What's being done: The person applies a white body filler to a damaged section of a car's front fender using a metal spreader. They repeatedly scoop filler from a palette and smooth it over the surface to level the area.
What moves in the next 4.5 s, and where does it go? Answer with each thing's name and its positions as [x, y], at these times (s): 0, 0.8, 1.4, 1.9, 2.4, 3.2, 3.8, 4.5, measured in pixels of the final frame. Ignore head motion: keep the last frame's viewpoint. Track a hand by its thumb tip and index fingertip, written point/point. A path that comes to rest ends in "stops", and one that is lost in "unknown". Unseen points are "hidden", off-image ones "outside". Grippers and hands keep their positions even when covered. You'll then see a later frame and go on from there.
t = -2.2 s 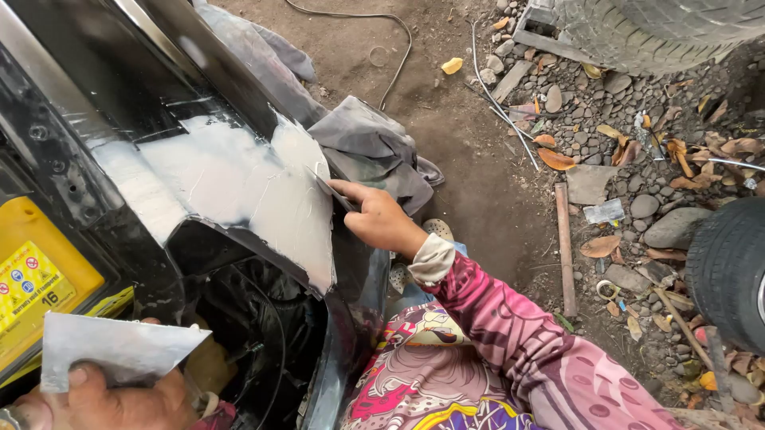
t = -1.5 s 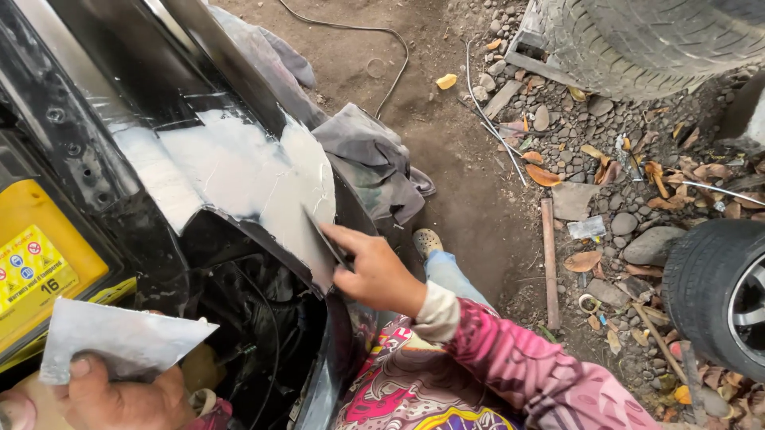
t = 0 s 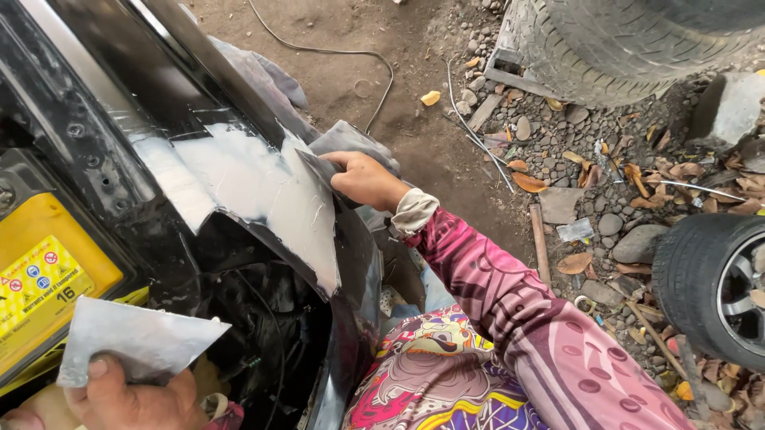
light gray metal palette sheet: [137, 340] [160, 325] [216, 333] [298, 326] [247, 323] [173, 319] [179, 308] [196, 283]
dark metal filler spreader: [318, 168] [319, 194] [337, 235] [365, 289] [366, 176] [312, 146] [316, 125] [297, 151]
left hand: [98, 366]/[77, 332] [124, 351]/[105, 321] [196, 358]/[173, 342] [278, 355]/[261, 327] unknown
right hand: [337, 180]/[313, 164] [331, 216]/[313, 180] [360, 248]/[323, 216] [401, 331]/[358, 316] [386, 182]/[364, 160] [331, 155]/[309, 145] [337, 139]/[307, 119] [315, 177]/[289, 137]

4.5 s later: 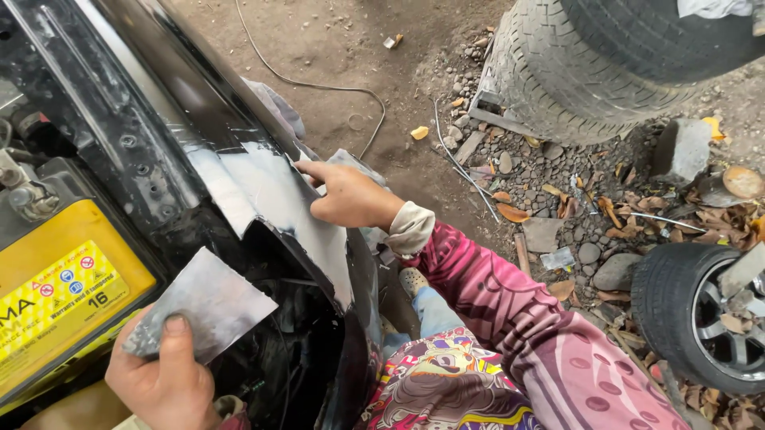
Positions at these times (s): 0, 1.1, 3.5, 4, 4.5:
light gray metal palette sheet: [201, 306] [199, 309] hidden hidden [212, 0]
dark metal filler spreader: [304, 178] [316, 160] [355, 161] [353, 155] [355, 164]
right hand: [320, 203]/[296, 165] [332, 171]/[305, 156] [374, 178]/[349, 158] [370, 177]/[342, 150] [374, 187]/[341, 148]

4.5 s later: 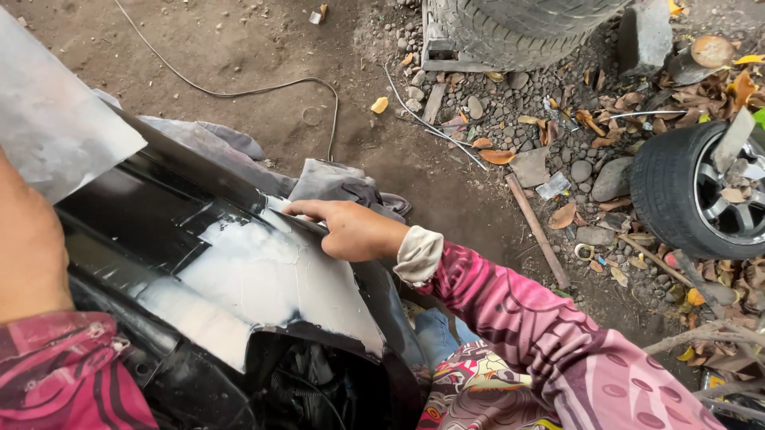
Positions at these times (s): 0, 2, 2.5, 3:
light gray metal palette sheet: [54, 119] hidden hidden [119, 113]
dark metal filler spreader: [305, 225] [310, 193] [316, 212] [384, 153]
right hand: [335, 242]/[283, 213] [338, 204]/[307, 193] [347, 225]/[312, 206] [395, 200]/[377, 131]

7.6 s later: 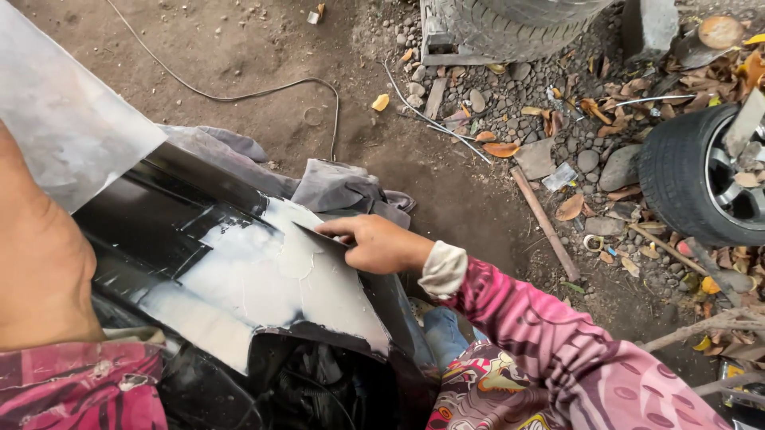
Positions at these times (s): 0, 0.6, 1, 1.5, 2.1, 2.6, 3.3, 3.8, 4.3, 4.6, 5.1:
light gray metal palette sheet: [66, 119] [44, 118] [42, 111] [39, 116] [42, 121] [40, 115] [34, 132] [43, 109] [46, 108] [40, 112] [35, 136]
dark metal filler spreader: [324, 240] [304, 210] [312, 233] [322, 261] [326, 308] [335, 351] [288, 206] [286, 230] [281, 287] [281, 331] [330, 273]
left hand: outside/[36, 99] outside/[27, 122] outside/[46, 135] [10, 150]/outside [21, 161]/outside [19, 147]/outside outside/[56, 189] [21, 156]/outside [24, 142]/outside [16, 137]/outside outside/[23, 143]
right hand: [357, 255]/[321, 230] [331, 221]/[294, 206] [341, 250]/[300, 223] [352, 281]/[306, 250] [359, 327]/[313, 288] [360, 382]/[316, 332] [309, 217]/[281, 206] [315, 243]/[279, 227] [318, 305]/[264, 273] [318, 352]/[262, 311] [358, 294]/[306, 260]

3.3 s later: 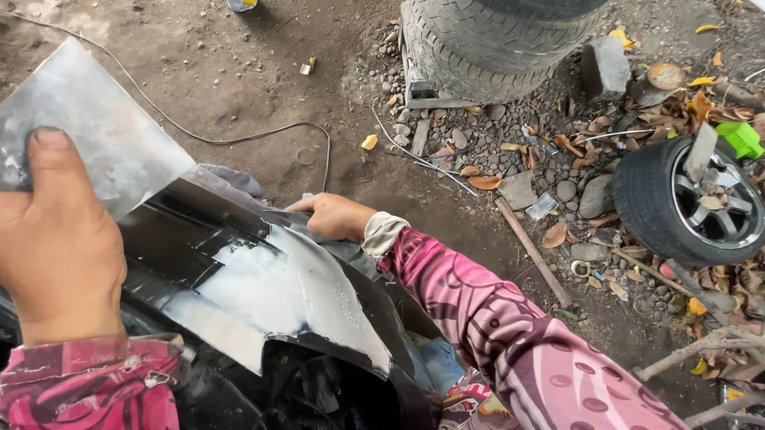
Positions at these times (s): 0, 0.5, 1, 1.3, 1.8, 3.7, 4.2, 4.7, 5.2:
light gray metal palette sheet: [90, 129] [95, 113] [101, 111] [97, 113] [89, 133] hidden hidden [174, 269] [389, 315]
dark metal filler spreader: [289, 219] [290, 235] [291, 278] [295, 310] [336, 264] [333, 270] [345, 324] [454, 261] [449, 262]
left hand: [49, 137]/[98, 181] [71, 152]/[54, 127] [77, 138]/[52, 113] [74, 133]/[51, 107] [57, 138]/[75, 140] unknown
right hand: [309, 228]/[282, 219] [318, 246]/[283, 233] [325, 294]/[275, 266] [328, 330]/[277, 293] [362, 282]/[314, 253] [362, 286]/[329, 261] [367, 339]/[335, 310] [473, 305]/[450, 244] [476, 308]/[452, 279]

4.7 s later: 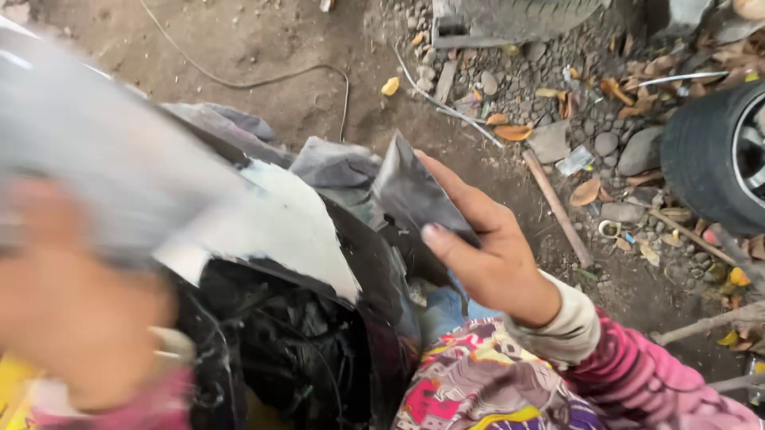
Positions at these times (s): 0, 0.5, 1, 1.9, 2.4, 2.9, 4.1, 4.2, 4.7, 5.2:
light gray metal palette sheet: [108, 161] [333, 241] [70, 189] [102, 132] [101, 133] [92, 122] [292, 247] [255, 247] [116, 191] [63, 150]
dark metal filler spreader: [415, 199] [401, 195] [356, 213] [364, 242] [337, 244] [339, 223] [366, 221] [350, 258] [316, 213] [314, 222]
left hand: [149, 209]/[110, 183] [306, 255]/[283, 221] [30, 237]/[36, 206] [58, 161]/[65, 162] [56, 159]/[60, 163] [47, 149]/[63, 161] [270, 261]/[248, 236] [232, 273]/[204, 247] [68, 219]/[46, 202] [34, 173]/[23, 166]
right hand: [430, 245]/[413, 182] [432, 247]/[395, 207] [383, 229]/[349, 211] [386, 255]/[355, 231] [362, 260]/[333, 235] [367, 239]/[334, 222] [393, 261]/[340, 241] [384, 281]/[332, 269] [333, 227]/[308, 214] [334, 237]/[307, 223]

